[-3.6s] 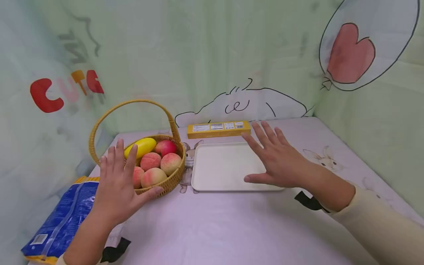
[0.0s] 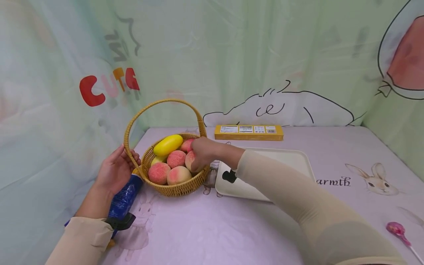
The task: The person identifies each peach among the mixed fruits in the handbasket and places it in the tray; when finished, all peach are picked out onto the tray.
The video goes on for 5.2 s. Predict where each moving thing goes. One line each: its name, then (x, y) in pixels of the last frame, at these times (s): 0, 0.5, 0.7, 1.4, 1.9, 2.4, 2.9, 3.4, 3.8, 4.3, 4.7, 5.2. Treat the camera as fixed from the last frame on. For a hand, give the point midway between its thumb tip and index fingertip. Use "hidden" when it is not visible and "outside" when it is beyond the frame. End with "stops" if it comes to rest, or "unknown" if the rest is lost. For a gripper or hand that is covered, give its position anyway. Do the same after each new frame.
pink and cream peach: (192, 161) (195, 152) (199, 152) (221, 142) (228, 149) (227, 153) (223, 156) stops
right hand: (204, 164) (202, 152) (205, 150) (229, 139) (237, 147) (237, 147) (232, 141) (217, 139) (204, 142) (191, 156) (188, 165) (187, 178)

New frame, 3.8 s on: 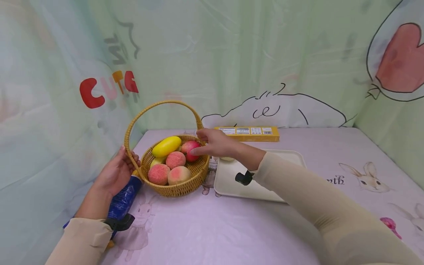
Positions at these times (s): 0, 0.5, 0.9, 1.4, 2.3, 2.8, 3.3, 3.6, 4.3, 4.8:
yellowish pink peach: (179, 176) (179, 176) (179, 176) (177, 176) (180, 170) (181, 163) (191, 158) (196, 159) (217, 152) (235, 148)
right hand: (203, 143) (190, 156) (188, 165) (186, 178) (189, 171) (190, 161) (199, 155) (206, 155) (226, 148) (244, 143)

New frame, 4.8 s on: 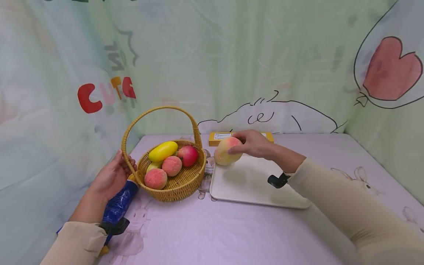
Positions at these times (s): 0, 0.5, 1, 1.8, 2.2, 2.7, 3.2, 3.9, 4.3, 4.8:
yellowish pink peach: (230, 149) (243, 148) (247, 151) (245, 154) (235, 149) stops
right hand: (239, 147) (251, 147) (254, 150) (251, 152) (248, 147) (233, 143) (209, 150) (185, 153) (179, 155) (176, 161)

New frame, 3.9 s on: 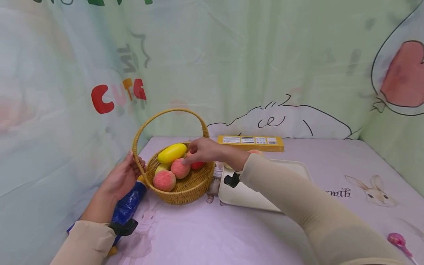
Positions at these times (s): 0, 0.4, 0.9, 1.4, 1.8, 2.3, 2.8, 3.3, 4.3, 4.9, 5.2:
pink fuzzy peach: (180, 169) (180, 169) (180, 169) (181, 169) (180, 170) (181, 170) (180, 166) (181, 164) (196, 154) (212, 152) (225, 155)
right hand: (195, 156) (188, 158) (185, 163) (187, 166) (189, 171) (190, 172) (191, 167) (188, 163) (203, 153) (220, 151) (232, 154)

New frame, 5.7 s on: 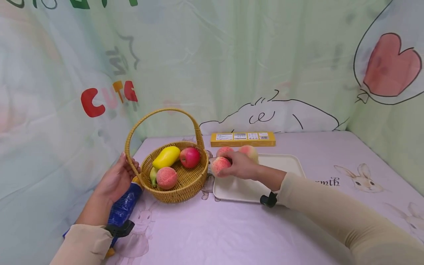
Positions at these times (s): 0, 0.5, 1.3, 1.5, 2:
pink fuzzy peach: (221, 167) (223, 173) stops
right hand: (227, 166) (229, 169) (216, 160) (210, 159) (192, 158)

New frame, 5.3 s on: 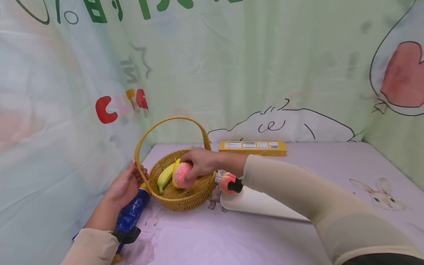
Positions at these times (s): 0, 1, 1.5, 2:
pink fuzzy peach: (184, 175) (214, 166) (236, 166) (251, 175)
right hand: (192, 173) (222, 166) (244, 166) (260, 173)

